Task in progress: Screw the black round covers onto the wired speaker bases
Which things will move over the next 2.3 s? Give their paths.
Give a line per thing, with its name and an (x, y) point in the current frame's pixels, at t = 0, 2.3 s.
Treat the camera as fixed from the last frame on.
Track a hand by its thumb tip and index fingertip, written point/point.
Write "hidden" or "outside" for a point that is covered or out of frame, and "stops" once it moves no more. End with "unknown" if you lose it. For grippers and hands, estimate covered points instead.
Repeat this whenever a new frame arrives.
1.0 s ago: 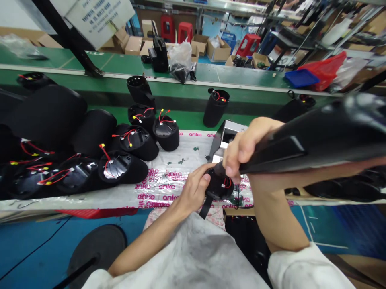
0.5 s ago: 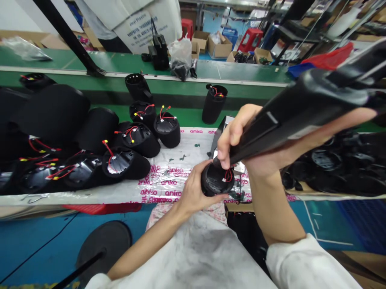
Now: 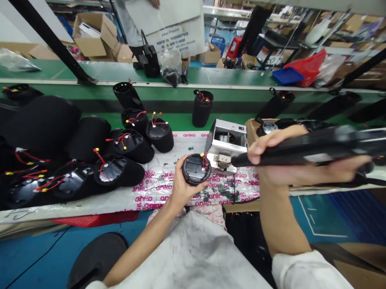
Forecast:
black electric screwdriver: (314, 148) (288, 142)

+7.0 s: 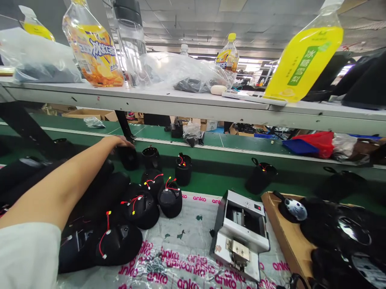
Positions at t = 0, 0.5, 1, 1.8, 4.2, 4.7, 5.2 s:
black cylindrical wired speaker: (183, 169) (183, 169) (178, 170) (194, 255) outside (226, 288) outside

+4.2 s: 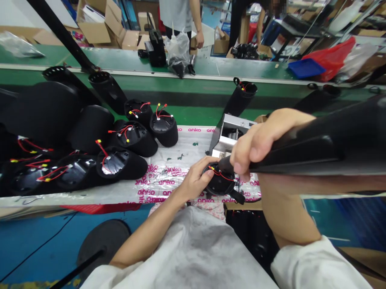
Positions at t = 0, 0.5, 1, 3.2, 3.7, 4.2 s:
black electric screwdriver: hidden hidden outside (305, 135) hidden (349, 153)
black cylindrical wired speaker: (221, 179) (219, 178) (212, 180) (216, 176) (214, 177) (200, 171)
left hand: (215, 169)/(221, 169) (217, 171)/(219, 171) (215, 172)/(221, 168) (204, 169)/(209, 162) (221, 196)/(207, 160) (210, 187)/(192, 158)

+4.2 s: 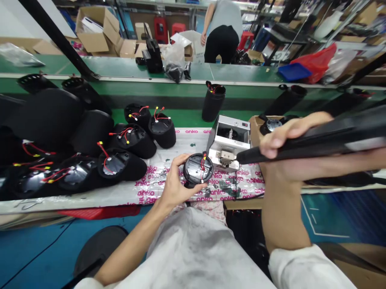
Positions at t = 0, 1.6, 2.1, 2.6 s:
black electric screwdriver: (317, 140) (249, 158) (280, 151) (301, 147)
black cylindrical wired speaker: (198, 170) (200, 171) (200, 172) (199, 179)
left hand: (207, 184)/(189, 157) (209, 187)/(193, 155) (212, 189)/(193, 155) (195, 201)/(199, 172)
right hand: outside/(291, 138) (237, 160)/(214, 164) unknown

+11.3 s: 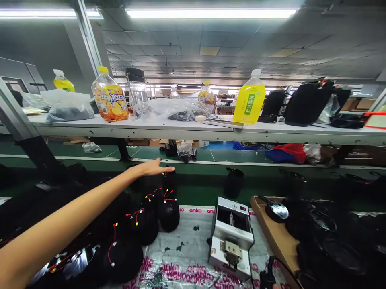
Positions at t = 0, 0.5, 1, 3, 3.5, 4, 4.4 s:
black electric screwdriver: hidden hidden outside (236, 238) (243, 237) (249, 237) (229, 219)
black cylindrical wired speaker: (168, 178) (166, 176) (168, 188) (214, 285) (215, 284) (213, 285) (216, 282)
left hand: (176, 168)/(165, 161) (171, 176)/(168, 172) (177, 219)/(161, 155) (207, 252)/(223, 263) (207, 251)/(223, 265) (209, 253)/(222, 267) (208, 250)/(220, 272)

